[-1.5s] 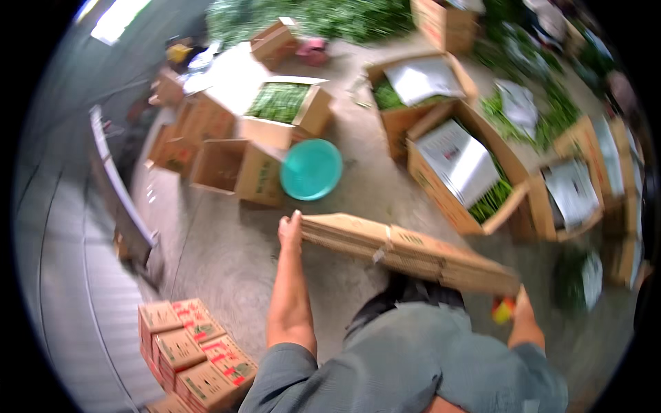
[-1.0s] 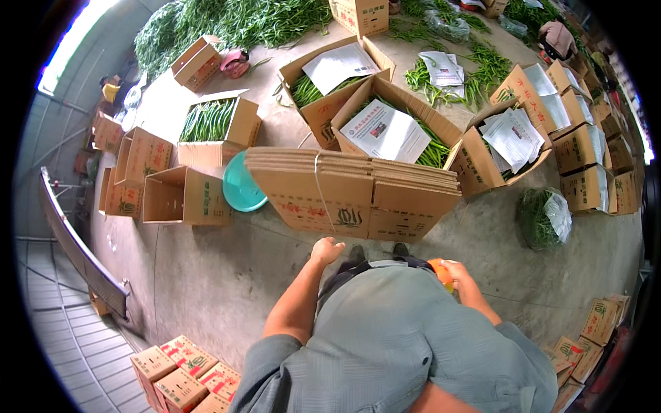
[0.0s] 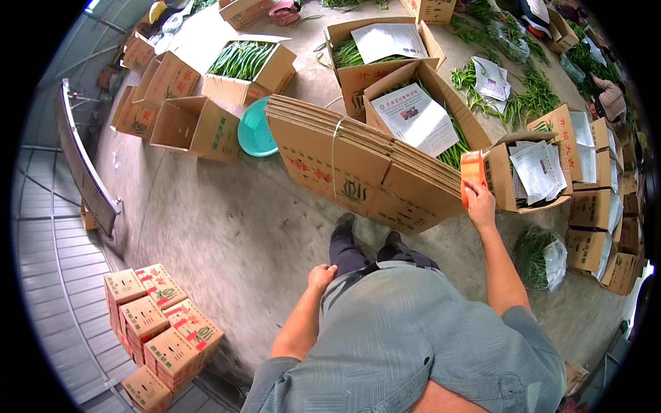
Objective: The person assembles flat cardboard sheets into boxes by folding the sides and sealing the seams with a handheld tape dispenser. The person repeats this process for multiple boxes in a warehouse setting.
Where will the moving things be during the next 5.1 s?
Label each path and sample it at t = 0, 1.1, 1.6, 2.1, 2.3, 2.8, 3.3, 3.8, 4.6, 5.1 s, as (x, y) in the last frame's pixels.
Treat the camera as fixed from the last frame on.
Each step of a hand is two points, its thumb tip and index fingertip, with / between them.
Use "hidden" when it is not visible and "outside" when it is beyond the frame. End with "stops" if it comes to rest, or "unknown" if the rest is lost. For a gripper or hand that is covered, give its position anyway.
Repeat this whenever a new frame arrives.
bundle of flat cardboard boxes: (367, 165) (345, 203) (345, 217) (340, 230) (342, 231) (346, 227) (349, 220) stops
orange tape dispenser: (473, 173) (422, 187) (420, 201) (412, 208) (413, 212) (412, 208) (415, 204) (414, 206) stops
white plastic strap: (334, 155) (322, 169) (320, 188) (315, 202) (318, 203) (319, 198) (326, 191) stops
left hand: (336, 266)/(332, 270) (331, 192)/(330, 191) (328, 167)/(321, 167) (316, 203)/(310, 202) (317, 202)/(313, 204) (322, 197)/(321, 195) (323, 193)/(320, 193) (318, 192)/(318, 194) stops
right hand: (468, 189)/(465, 180) (408, 199)/(409, 194) (403, 212)/(405, 204) (395, 220)/(397, 212) (395, 225)/(397, 217) (396, 222)/(398, 212) (398, 217)/(400, 208) (395, 217)/(399, 210) stops

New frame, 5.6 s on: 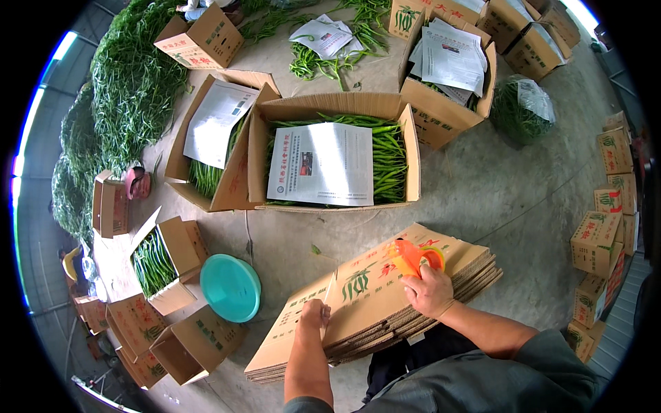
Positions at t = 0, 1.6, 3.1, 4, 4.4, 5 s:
bundle of flat cardboard boxes: (370, 301) (369, 298) (336, 225) stops
orange tape dispenser: (417, 258) (413, 254) (348, 166) (464, 332) (494, 354) (525, 372)
printed cardboard box: hidden hidden hidden (365, 310) (384, 317) (473, 373)
left hand: (322, 305)/(324, 307) (326, 318)/(324, 321) (322, 324)/(322, 329) (344, 312)/(350, 314) (362, 329)/(361, 321) (463, 363)/(458, 352)
right hand: (410, 287)/(408, 281) (409, 286)/(406, 278) (355, 182)/(351, 163) (469, 342)/(454, 327) (491, 366)/(487, 351) (521, 380)/(519, 374)

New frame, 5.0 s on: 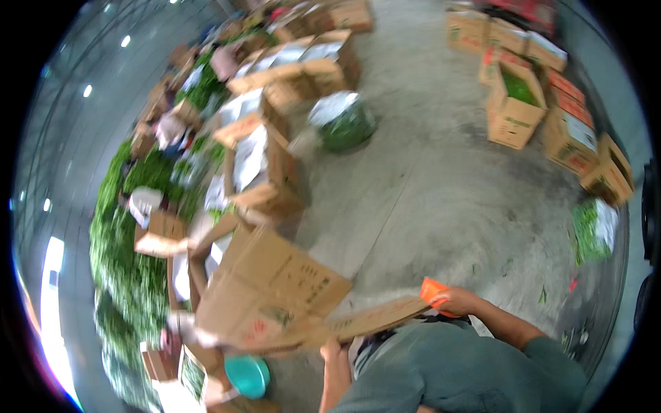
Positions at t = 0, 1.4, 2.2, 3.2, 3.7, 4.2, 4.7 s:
orange tape dispenser: (439, 296) (538, 308) (496, 275) (478, 253) (515, 237) (511, 244) (507, 244)
printed cardboard box: (336, 328) (418, 276) (461, 228) (430, 207) (455, 236) (455, 232) (445, 245)
left hand: (336, 326)/(334, 321) (454, 287)/(453, 290) (464, 256)/(459, 261) (434, 219)/(426, 213) (402, 302)/(402, 293) (428, 182)/(422, 167) (428, 236)/(421, 218)
right hand: (442, 308)/(431, 304) (540, 311)/(534, 308) (494, 287)/(490, 287) (463, 266)/(465, 260) (499, 244)/(503, 241) (495, 252)/(498, 244) (491, 253)/(494, 244)

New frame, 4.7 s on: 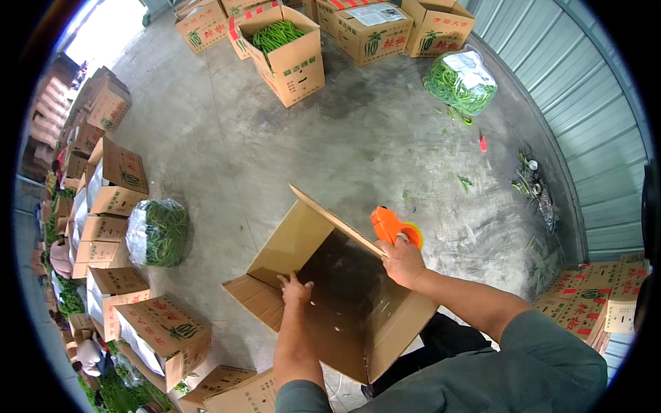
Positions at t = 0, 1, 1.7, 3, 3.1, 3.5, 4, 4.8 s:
orange tape dispenser: (395, 228) (392, 246) (367, 249) (310, 270) (304, 261) (303, 260) (402, 333) (427, 317)
printed cardboard box: (333, 287) (318, 287) (328, 273) (321, 264) (320, 263) (319, 267) (330, 279) (332, 276)
left hand: (312, 282)/(289, 271) (325, 305)/(319, 315) (366, 298)/(366, 306) (252, 228)/(257, 228) (255, 223)/(259, 222) (296, 226)/(286, 231) (284, 213)/(272, 225) (392, 315)/(375, 304)
right hand: (385, 257)/(380, 245) (375, 277)/(371, 256) (366, 273)/(356, 264) (316, 285)/(312, 277) (305, 273)/(304, 269) (305, 270)/(305, 264) (408, 342)/(406, 337) (432, 328)/(430, 305)

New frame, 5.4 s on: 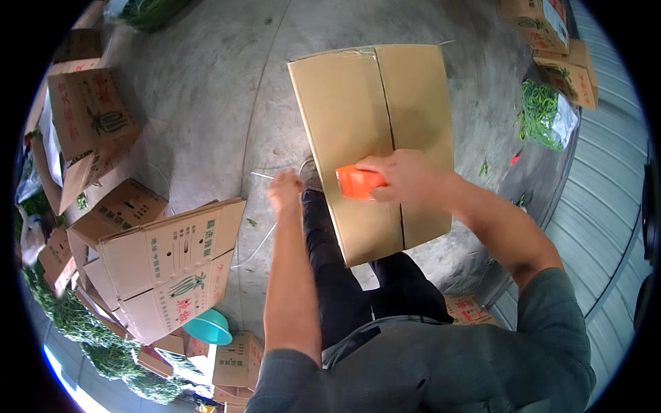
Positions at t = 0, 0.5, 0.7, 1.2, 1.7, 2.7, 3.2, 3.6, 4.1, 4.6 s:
orange tape dispenser: (360, 183) (366, 179) (451, 156) hidden hidden (401, 134) (359, 91) (454, 91) (455, 100) (495, 126)
printed cardboard box: (377, 150) (379, 147) (370, 147) (362, 145) (391, 98) (376, 101) (370, 112) (377, 109) (388, 110) (401, 111)
left hand: (290, 171)/(296, 173) (316, 156)/(319, 163) (302, 164)/(305, 173) (293, 149)/(291, 162) (257, 173)/(271, 149) (349, 130)/(360, 131) (277, 101)/(282, 107) (307, 97)/(309, 109) (327, 90)/(320, 101) (319, 128)/(314, 138)
right hand: (376, 199)/(362, 173) (383, 186)/(369, 161) (463, 166)/(449, 144) (417, 126)/(420, 118) (461, 118)/(465, 105) (423, 153)/(399, 120) (367, 94)/(359, 78) (464, 94)/(452, 82) (457, 100)/(454, 94) (493, 128)/(502, 121)

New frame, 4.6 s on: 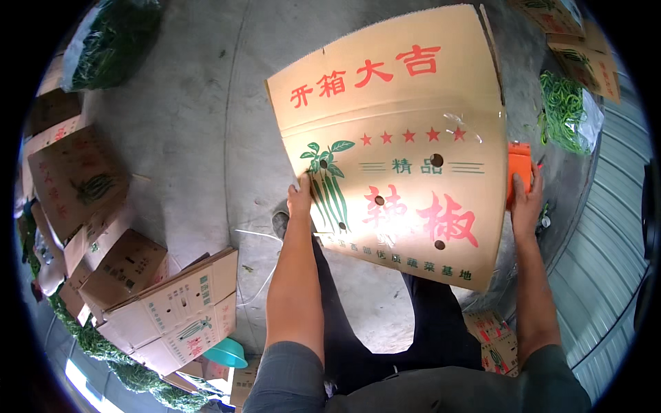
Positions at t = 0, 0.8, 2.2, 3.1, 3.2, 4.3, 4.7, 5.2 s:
orange tape dispenser: (518, 171) (469, 242) (472, 167) (259, 156) (218, 147) (342, 277) (390, 254) (360, 272)
printed cardboard box: (395, 155) (344, 184) (392, 173) (116, 171) (108, 179) (63, 263) stops
left hand: (302, 176)/(301, 183) (383, 232)/(390, 230) (304, 130)/(309, 142) (71, 297)/(87, 277) (73, 302)/(86, 284) (142, 325)/(148, 330) (137, 322)/(150, 323) (116, 291)/(125, 288)
right hand: (516, 176)/(528, 163) (476, 265)/(485, 225) (490, 178)/(483, 153) (220, 117)/(225, 79) (198, 137)/(198, 97) (336, 281)/(340, 251) (382, 258)/(384, 230) (354, 274)/(358, 243)

